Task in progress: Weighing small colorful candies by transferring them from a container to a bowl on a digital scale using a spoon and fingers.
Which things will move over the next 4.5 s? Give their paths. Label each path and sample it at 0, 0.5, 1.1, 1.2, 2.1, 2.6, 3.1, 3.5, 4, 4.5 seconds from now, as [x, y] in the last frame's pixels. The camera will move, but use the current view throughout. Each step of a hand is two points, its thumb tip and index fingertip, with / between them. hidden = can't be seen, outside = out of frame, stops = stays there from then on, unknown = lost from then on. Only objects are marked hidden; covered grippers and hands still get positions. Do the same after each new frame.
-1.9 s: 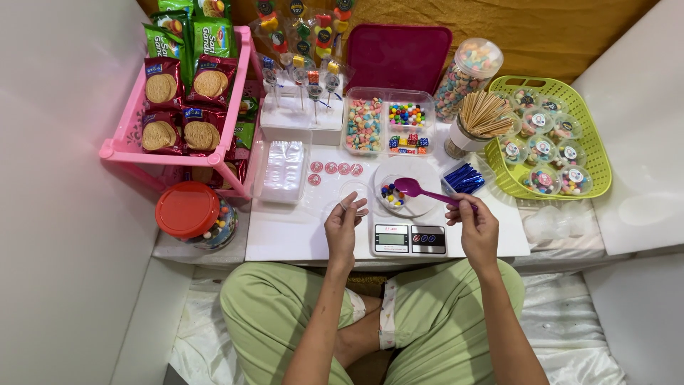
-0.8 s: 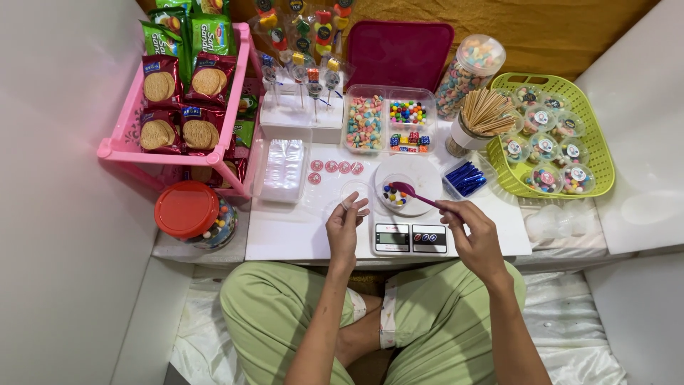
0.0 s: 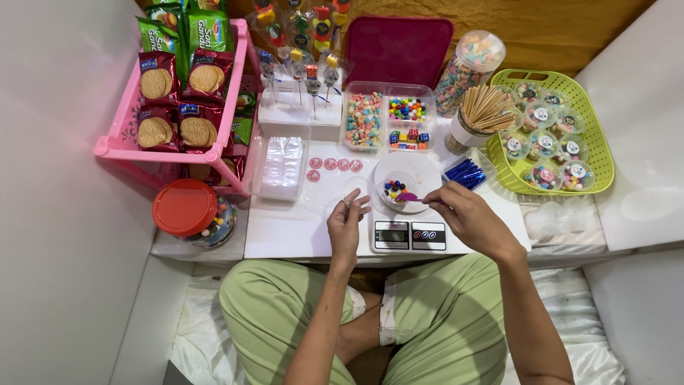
purple plastic spoon: [422, 200] [452, 138] [432, 116] [430, 115] [433, 120] [440, 140] [432, 194] [440, 163] [412, 111] [425, 113]
right hand: [432, 205]/[426, 201] [475, 148]/[465, 138] [437, 119]/[433, 113] [441, 119]/[436, 112] [460, 131]/[451, 124] [480, 152]/[467, 146] [474, 203]/[460, 196] [469, 182]/[458, 171] [419, 113]/[413, 111] [436, 109]/[429, 108]

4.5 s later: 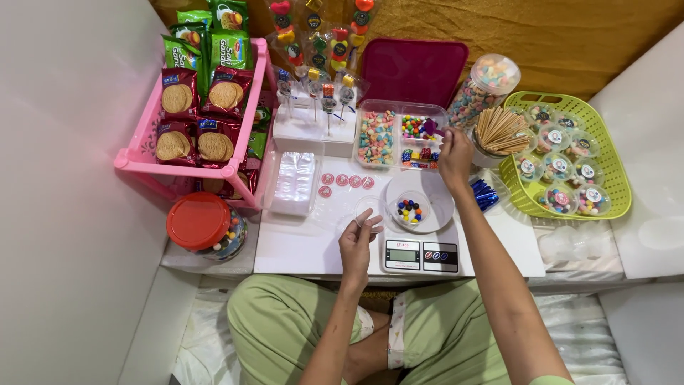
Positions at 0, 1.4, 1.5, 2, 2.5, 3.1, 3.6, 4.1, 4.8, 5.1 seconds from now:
purple plastic spoon: [438, 133] [442, 140] [444, 141] [457, 187] [448, 219] [446, 219] [445, 219] [433, 223] [436, 220] [446, 206]
right hand: [448, 129]/[442, 128] [474, 153]/[463, 147] [478, 156]/[466, 149] [504, 200]/[488, 192] [491, 231]/[477, 223] [486, 232]/[472, 224] [486, 232]/[473, 224] [466, 232]/[451, 229] [457, 229]/[445, 225] [471, 220]/[460, 214]

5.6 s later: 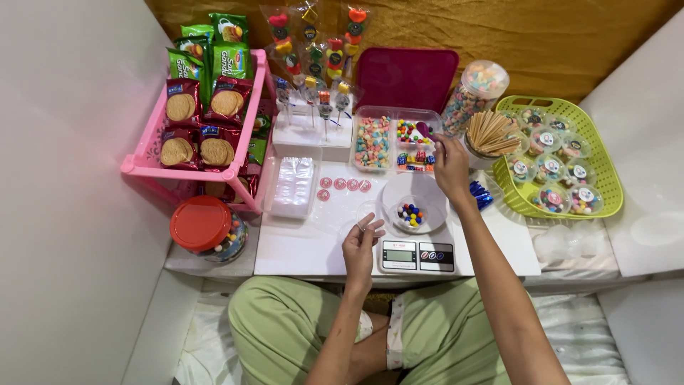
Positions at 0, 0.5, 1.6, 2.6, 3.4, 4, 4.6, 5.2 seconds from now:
purple plastic spoon: [432, 137] [423, 138] [435, 141] [435, 146] [449, 209] [444, 222] stops
right hand: [438, 142]/[434, 134] [439, 141]/[432, 136] [463, 150]/[453, 144] [464, 156]/[454, 150] [496, 218]/[482, 211] [484, 236]/[472, 227] [481, 233]/[467, 227] [481, 232]/[467, 224]

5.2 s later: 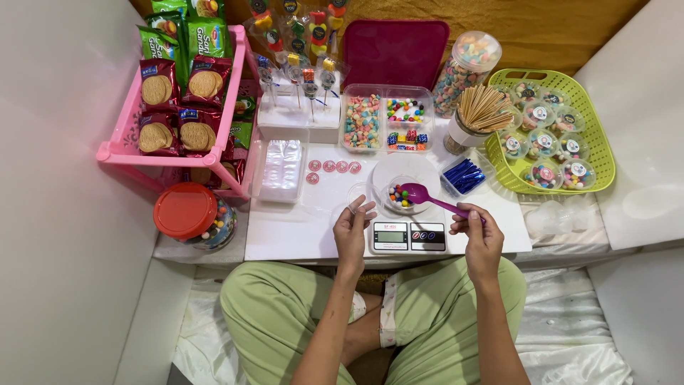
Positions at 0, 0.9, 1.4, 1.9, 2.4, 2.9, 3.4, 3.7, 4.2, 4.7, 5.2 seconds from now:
purple plastic spoon: [435, 201] [428, 208] [435, 203] [439, 208] [431, 206] [431, 202] [437, 192] [446, 169] [429, 126] [402, 111] [412, 113]
right hand: [474, 212]/[460, 204] [455, 219]/[445, 210] [460, 216]/[452, 205] [460, 217]/[453, 210] [446, 210]/[441, 207] [450, 206]/[445, 205] [470, 206]/[459, 198] [478, 186]/[465, 175] [444, 135]/[438, 126] [408, 101]/[404, 105] [423, 106]/[418, 107]

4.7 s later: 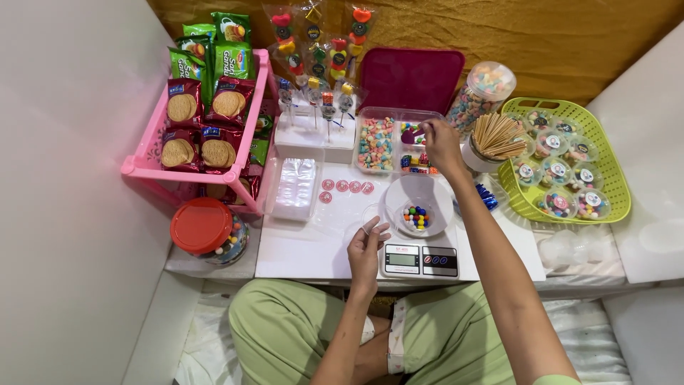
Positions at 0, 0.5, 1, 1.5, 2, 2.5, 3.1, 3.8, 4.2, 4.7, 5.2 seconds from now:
purple plastic spoon: [418, 134] [427, 136] [430, 141] [428, 143] [436, 142] [454, 194] [451, 229] [453, 234] [451, 233] [448, 232] [454, 213]
right hand: [424, 124]/[419, 128] [438, 130]/[433, 130] [453, 146]/[445, 141] [451, 147]/[443, 142] [464, 152]/[455, 146] [496, 210]/[484, 202] [485, 250]/[475, 238] [487, 255]/[477, 242] [480, 254]/[471, 243] [470, 253]/[463, 241] [483, 235]/[474, 221]

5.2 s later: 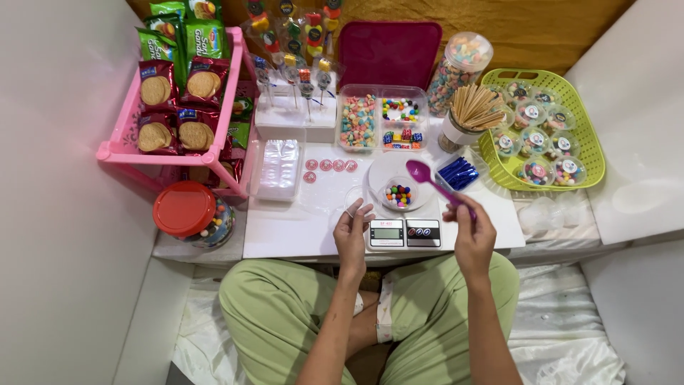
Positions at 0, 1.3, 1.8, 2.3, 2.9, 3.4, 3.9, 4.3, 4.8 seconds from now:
purple plastic spoon: [435, 186] [411, 116] [419, 119] [432, 143] [433, 207] [433, 206] [424, 199] [425, 125] [410, 119]
right hand: [463, 206]/[455, 193] [431, 118]/[423, 114] [443, 126]/[435, 120] [467, 153]/[456, 147] [470, 225]/[459, 215] [467, 226]/[456, 215] [451, 216]/[439, 207] [437, 131]/[430, 125] [431, 122]/[422, 116]

